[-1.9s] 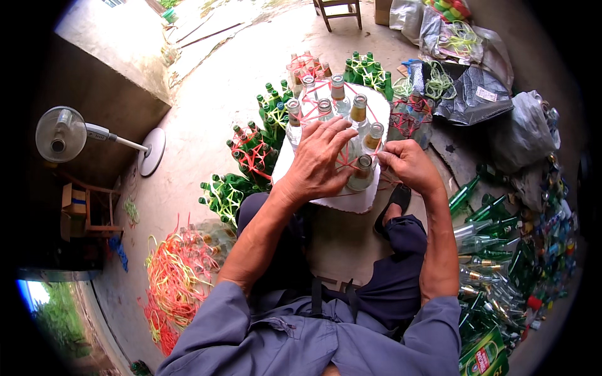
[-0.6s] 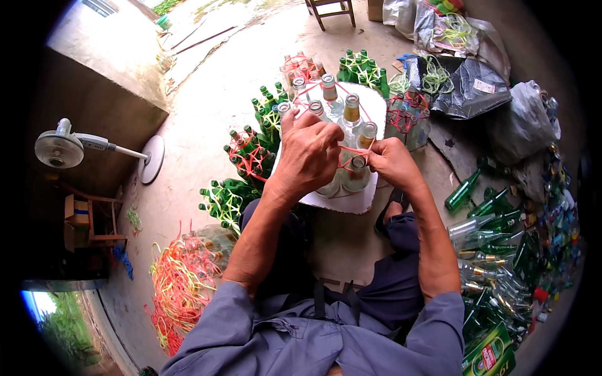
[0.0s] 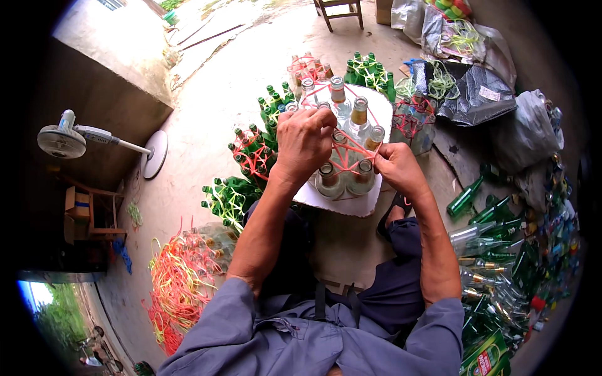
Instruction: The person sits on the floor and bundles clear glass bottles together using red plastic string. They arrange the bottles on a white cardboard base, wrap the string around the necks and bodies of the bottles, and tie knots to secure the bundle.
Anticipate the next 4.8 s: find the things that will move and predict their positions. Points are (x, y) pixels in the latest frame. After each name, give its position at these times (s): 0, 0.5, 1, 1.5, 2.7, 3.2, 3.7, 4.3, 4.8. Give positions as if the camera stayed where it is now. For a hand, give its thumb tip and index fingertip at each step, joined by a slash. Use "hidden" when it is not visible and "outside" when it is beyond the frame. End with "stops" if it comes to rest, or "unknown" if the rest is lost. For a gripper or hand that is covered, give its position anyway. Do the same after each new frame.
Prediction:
red plastic string: (357, 149) (355, 154) (367, 156) (363, 165) (346, 174) (348, 175) (352, 164) (353, 153) (367, 144)
left hand: (328, 127)/(329, 126) (326, 126)/(326, 128) (347, 165)/(318, 120) (327, 169)/(312, 115) (343, 175)/(331, 130) (334, 165)/(332, 136) (336, 166)/(333, 137) (336, 168)/(335, 139) (338, 171)/(336, 158)
right hand: (373, 157)/(371, 161) (376, 163)/(388, 177) (378, 158)/(388, 174) (367, 170)/(378, 185) (352, 177)/(360, 184) (357, 185)/(367, 193) (362, 158)/(372, 168) (363, 141)/(368, 147) (370, 144)/(376, 151)

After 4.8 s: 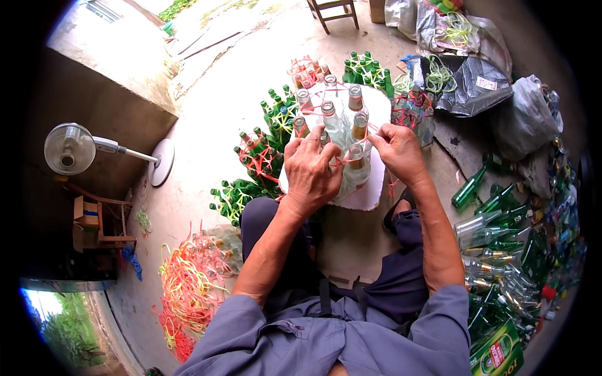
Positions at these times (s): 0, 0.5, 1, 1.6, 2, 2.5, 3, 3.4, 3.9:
red plastic string: (367, 137) (364, 139) (360, 143) (343, 142) (344, 143) (362, 148) (360, 156) (329, 166) (342, 155)
left hand: (340, 165)/(337, 151) (359, 151)/(356, 122) (357, 148)/(350, 125) (314, 141)/(315, 136) (310, 130)/(311, 129) (308, 151)/(303, 132) (309, 162)/(306, 151) (290, 130)/(289, 124) (272, 138)/(266, 123)
right hand: (370, 137)/(376, 144) (356, 142)/(360, 156) (351, 143)/(352, 149) (357, 142)/(356, 150) (355, 141)/(357, 149) (369, 153)/(381, 166) (366, 157)/(377, 171) (333, 177)/(347, 183) (351, 160)/(362, 168)

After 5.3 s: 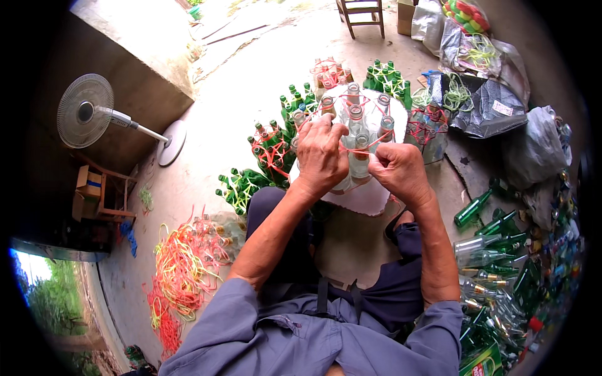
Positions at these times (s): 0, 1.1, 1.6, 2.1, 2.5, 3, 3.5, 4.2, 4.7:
red plastic string: (361, 152) (377, 144) (369, 147) (374, 142) (377, 142) (370, 142) (358, 126) (363, 135) (378, 146)
left hand: (340, 148)/(342, 131) (349, 150)/(352, 148) (357, 148)/(354, 137) (378, 156)/(387, 119) (375, 150)/(389, 118) (363, 141)/(364, 122) (340, 104)/(344, 103) (350, 104)/(357, 104) (371, 151)/(362, 103)
right hand: (373, 159)/(382, 165) (383, 144)/(387, 151) (370, 145)/(370, 156) (370, 141)/(369, 146) (366, 142)/(370, 148) (367, 142)/(368, 157) (372, 144)/(369, 156) (373, 146)/(374, 161) (384, 150)/(386, 165)

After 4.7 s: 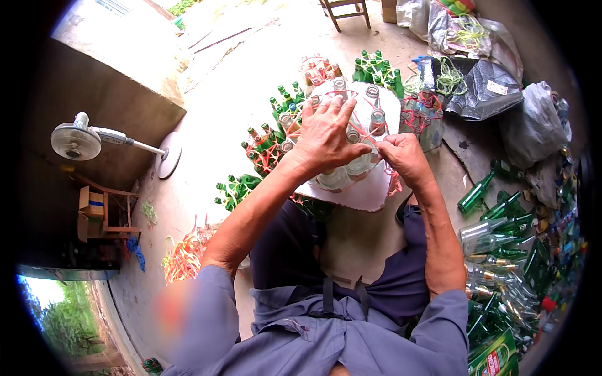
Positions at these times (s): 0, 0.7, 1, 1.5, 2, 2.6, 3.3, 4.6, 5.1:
red plastic string: (371, 140) (379, 146) (383, 194) (382, 211) (374, 215) (370, 215) (370, 209) (370, 156) (369, 148)
left hand: (364, 146)/(350, 97) (358, 138)/(354, 110) (370, 199)/(376, 179) (370, 218)/(376, 218) (361, 248)/(362, 247) (359, 244)/(358, 242) (350, 236)/(356, 237) (322, 157)/(283, 124) (349, 160)/(344, 116)
right hand: (377, 144)/(381, 159) (384, 145)/(387, 159) (384, 143)/(389, 156) (387, 139)/(389, 152) (390, 135)/(393, 147) (388, 136)/(391, 149) (386, 140)/(389, 152) (370, 157)/(377, 173) (371, 150)/(378, 167)

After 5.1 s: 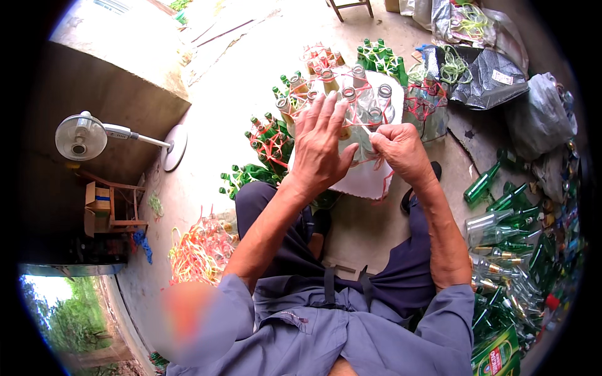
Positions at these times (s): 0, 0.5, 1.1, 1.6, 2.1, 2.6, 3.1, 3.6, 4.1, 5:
red plastic string: (370, 133) (366, 133) (367, 109) (387, 110) (381, 112) (377, 111) (375, 112) (364, 107) (366, 99) (384, 124)
left hand: (350, 147)/(342, 102) (354, 120)/(350, 85) (356, 117)/(351, 85) (358, 122)/(352, 87) (358, 111)/(372, 86) (358, 112)/(371, 90) (353, 108)/(362, 97) (336, 104)/(342, 95) (335, 84)/(337, 82) (314, 135)/(299, 119)
right hand: (371, 136)/(379, 153) (370, 145)/(380, 159) (376, 102)/(383, 111) (389, 109)/(388, 117) (380, 110)/(382, 118) (373, 104)/(377, 116) (375, 111)/(377, 122) (378, 108)/(378, 121) (380, 110)/(379, 120) (385, 120)/(389, 132)

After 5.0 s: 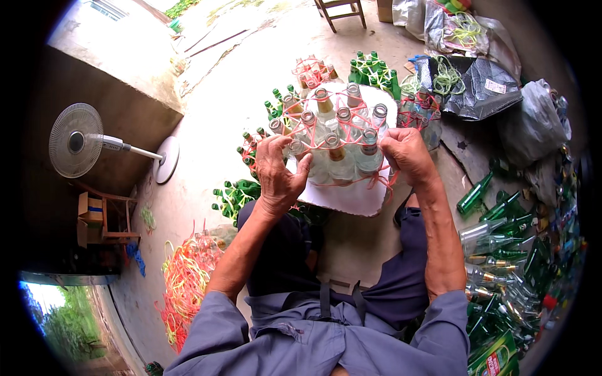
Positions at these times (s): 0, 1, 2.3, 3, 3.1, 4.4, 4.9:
bundle of clear glass bottles: (331, 134) (325, 133) (329, 133) (326, 135) (325, 135) (318, 134) (321, 131)
red plastic string: (378, 143) (345, 170) (340, 166) (345, 161) (344, 159) (342, 148) (341, 136)
left hand: (307, 155)/(292, 139) (312, 150)/(302, 115) (328, 143)/(334, 113) (333, 159)/(333, 127) (335, 161)/(333, 132) (338, 144)/(339, 140) (335, 134)/(336, 133)
right hand: (379, 139)/(383, 151) (349, 177)/(360, 187) (345, 177)/(353, 189) (351, 162)/(358, 178) (351, 161)/(357, 177) (343, 154)/(341, 162) (342, 137)/(355, 147)

